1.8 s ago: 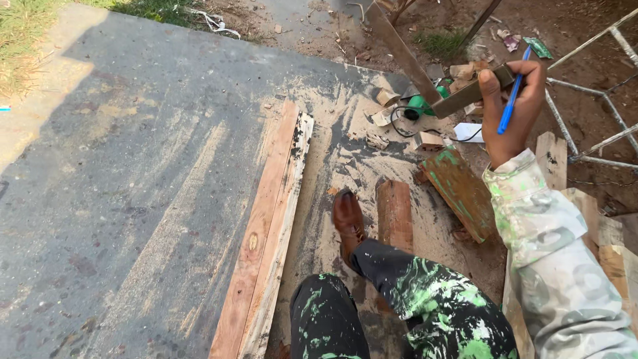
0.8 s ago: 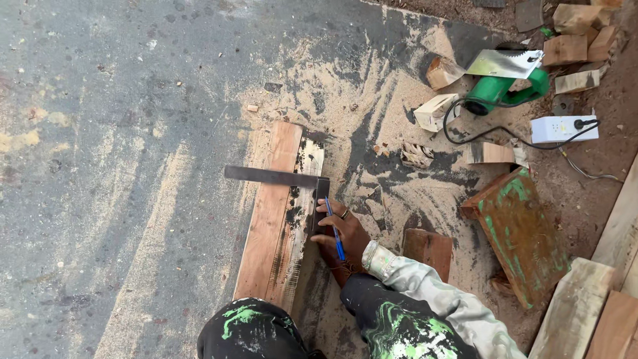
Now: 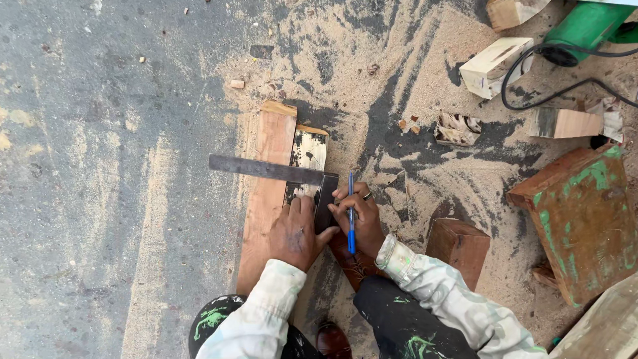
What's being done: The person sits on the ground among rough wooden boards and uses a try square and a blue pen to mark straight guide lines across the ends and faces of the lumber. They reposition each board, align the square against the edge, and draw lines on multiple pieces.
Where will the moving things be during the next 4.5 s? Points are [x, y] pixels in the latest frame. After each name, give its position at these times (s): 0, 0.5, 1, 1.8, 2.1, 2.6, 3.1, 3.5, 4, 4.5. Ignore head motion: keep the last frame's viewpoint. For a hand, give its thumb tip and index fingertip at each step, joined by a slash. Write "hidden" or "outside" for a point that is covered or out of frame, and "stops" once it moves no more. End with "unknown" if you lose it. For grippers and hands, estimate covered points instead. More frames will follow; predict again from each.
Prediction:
metal try square: [302, 176] [302, 181] [303, 180] [304, 180] [304, 180] [272, 175] [287, 178] [293, 179] [304, 180] [303, 177]
blue ballpoint pen: [351, 212] [360, 199] [359, 195] [359, 193] [369, 172] [291, 169] [313, 161] [330, 177] [378, 186] [466, 205]
left hand: [334, 234]/[309, 211] [333, 223]/[314, 217] [338, 219]/[314, 216] [336, 218]/[316, 216] [336, 218]/[316, 215] [337, 218]/[319, 210] [337, 218]/[318, 215] [336, 218]/[317, 217] [336, 218]/[317, 217] [335, 213]/[315, 211]
right hand: [328, 208]/[341, 210] [342, 190]/[344, 183] [332, 186]/[342, 183] [333, 186]/[342, 182] [350, 161]/[341, 152] [269, 173]/[261, 163] [292, 169]/[283, 157] [310, 178]/[309, 174] [406, 330]/[406, 352] [476, 246]/[446, 215]

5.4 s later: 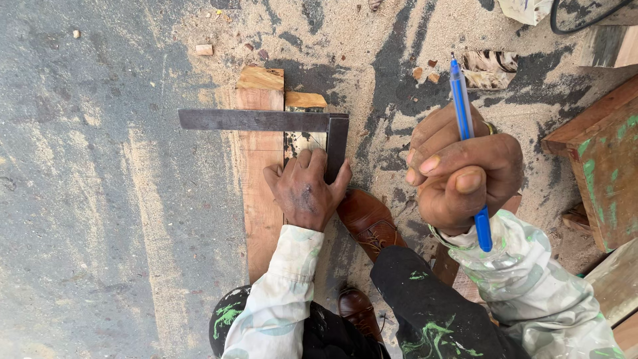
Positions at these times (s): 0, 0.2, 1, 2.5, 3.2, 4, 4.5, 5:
metal try square: [302, 122] [302, 121] [303, 120] [247, 118] [254, 115] [356, 174] [308, 191] [285, 120]
blue ballpoint pen: [471, 152] [464, 149] [446, 145] [283, 111] [300, 120] [471, 195] [327, 176] [329, 127]
left hand: [347, 162]/[323, 165] [349, 162]/[323, 158] [349, 162]/[324, 161] [349, 159]/[326, 153] [349, 160]/[326, 157] [350, 275]/[332, 237] [249, 155]/[237, 141] [269, 158]/[245, 146]
right hand: [475, 180]/[436, 161] [467, 175]/[433, 157] [444, 161]/[419, 146] [261, 119]/[249, 103] [274, 125]/[268, 108] [449, 253]/[423, 157] [293, 183]/[299, 165] [299, 124]/[306, 104]

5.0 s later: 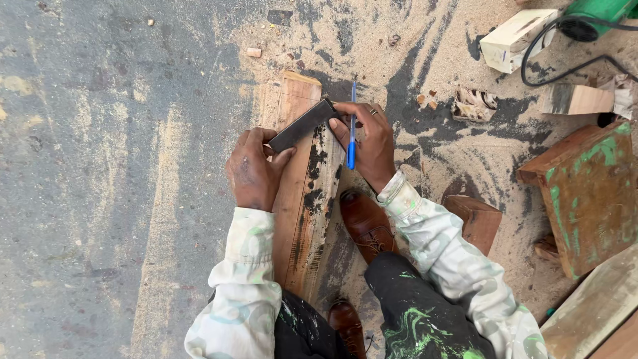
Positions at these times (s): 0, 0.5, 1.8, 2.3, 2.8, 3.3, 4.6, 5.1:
metal try square: [314, 118] [318, 122] [323, 124] [323, 124] [324, 125] [326, 124] [302, 138] [324, 121]
blue ballpoint pen: [353, 126] [357, 119] [366, 120] [365, 120] [369, 120] [370, 119] [329, 111] [357, 88]
right hand: [328, 120]/[336, 105] [331, 107]/[338, 102] [343, 111]/[349, 107] [341, 112]/[347, 107] [346, 113]/[353, 108] [346, 111]/[354, 108] [300, 122]/[303, 120] [329, 102]/[335, 97]

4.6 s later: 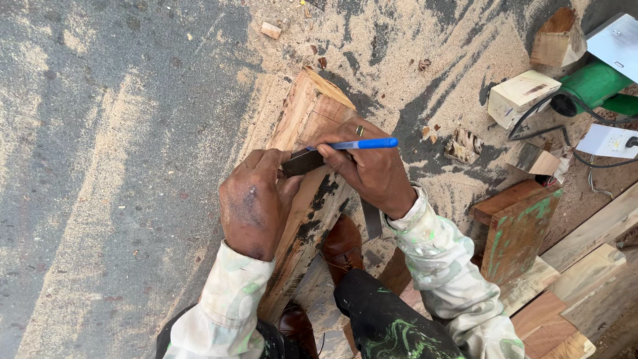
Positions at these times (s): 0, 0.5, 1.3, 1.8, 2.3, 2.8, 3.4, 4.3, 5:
metal try square: [309, 160] [339, 146] [340, 145] [293, 205] [295, 159] [282, 157] stops
blue ballpoint pen: [357, 145] [392, 126] [387, 149] [339, 208] [327, 194] [329, 219] stops
left hand: [300, 180]/[286, 158] [301, 181]/[285, 158] [299, 182]/[285, 159] [287, 149]/[266, 117] [295, 177]/[282, 96] [285, 179]/[281, 93] [291, 176]/[276, 91] [291, 174]/[274, 91] [289, 174]/[271, 91]
right hand: [319, 149]/[320, 143] [355, 131]/[361, 125] [368, 135]/[367, 118] [309, 207]/[329, 193] [306, 195]/[317, 180] [316, 216]/[321, 208] [314, 217]/[318, 209] stops

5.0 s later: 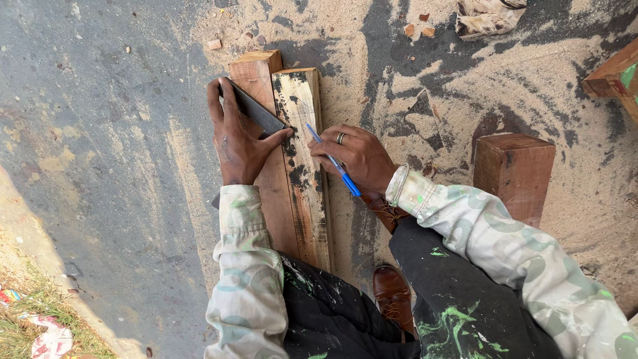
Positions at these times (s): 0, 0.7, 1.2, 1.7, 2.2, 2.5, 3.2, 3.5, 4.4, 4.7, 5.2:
blue ballpoint pen: [333, 160] [333, 157] [331, 155] [330, 153] [331, 153] [330, 151] [292, 105] [287, 112] [303, 121] [291, 114] [313, 124]
right hand: [317, 160]/[315, 151] [319, 155]/[312, 145] [316, 153]/[310, 144] [314, 151]/[309, 142] [315, 151]/[308, 141] [313, 149]/[306, 139] [272, 111]/[263, 95] [270, 115]/[263, 100] [291, 125]/[286, 114] [271, 115]/[264, 97] [301, 131]/[296, 122]

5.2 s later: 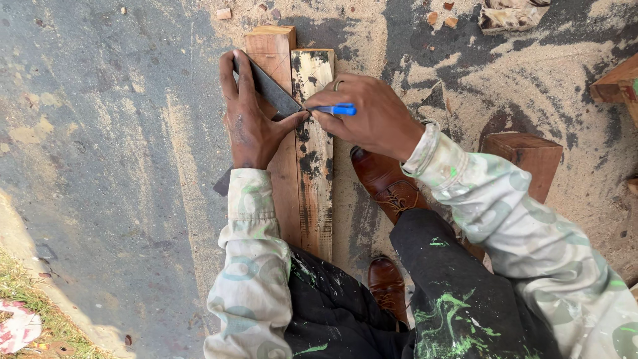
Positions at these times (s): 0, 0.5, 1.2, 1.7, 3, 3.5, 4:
metal try square: [283, 101] [240, 125] [459, 53] [446, 75] [442, 70] [444, 76] [443, 80]
blue ballpoint pen: [331, 109] [384, 122] [477, 82] [476, 83] [461, 100] stops
left hand: [306, 118]/[236, 49] [289, 150]/[160, 68] [203, 65]/[187, 46] [189, 68]/[190, 52] [222, 46]/[221, 40] [219, 51]/[219, 45] [218, 53]/[220, 46]
right hand: [318, 114]/[312, 105] [361, 137]/[332, 103] [450, 71]/[470, 63] [452, 68]/[461, 63] [445, 80]/[447, 66] [443, 76]/[446, 62] [446, 74]/[446, 65]

